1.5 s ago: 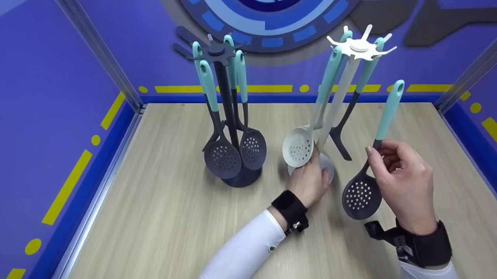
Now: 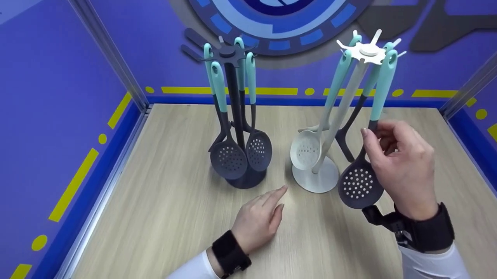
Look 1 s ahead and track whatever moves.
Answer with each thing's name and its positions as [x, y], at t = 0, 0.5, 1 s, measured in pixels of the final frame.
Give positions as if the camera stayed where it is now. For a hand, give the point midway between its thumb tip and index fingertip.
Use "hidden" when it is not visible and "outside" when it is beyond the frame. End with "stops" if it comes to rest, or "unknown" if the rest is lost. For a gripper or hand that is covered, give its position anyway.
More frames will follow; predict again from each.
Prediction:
black slotted spoon with teal handle: [371, 130] [361, 129] [354, 125]
right hand: [371, 133] [361, 132] [357, 128]

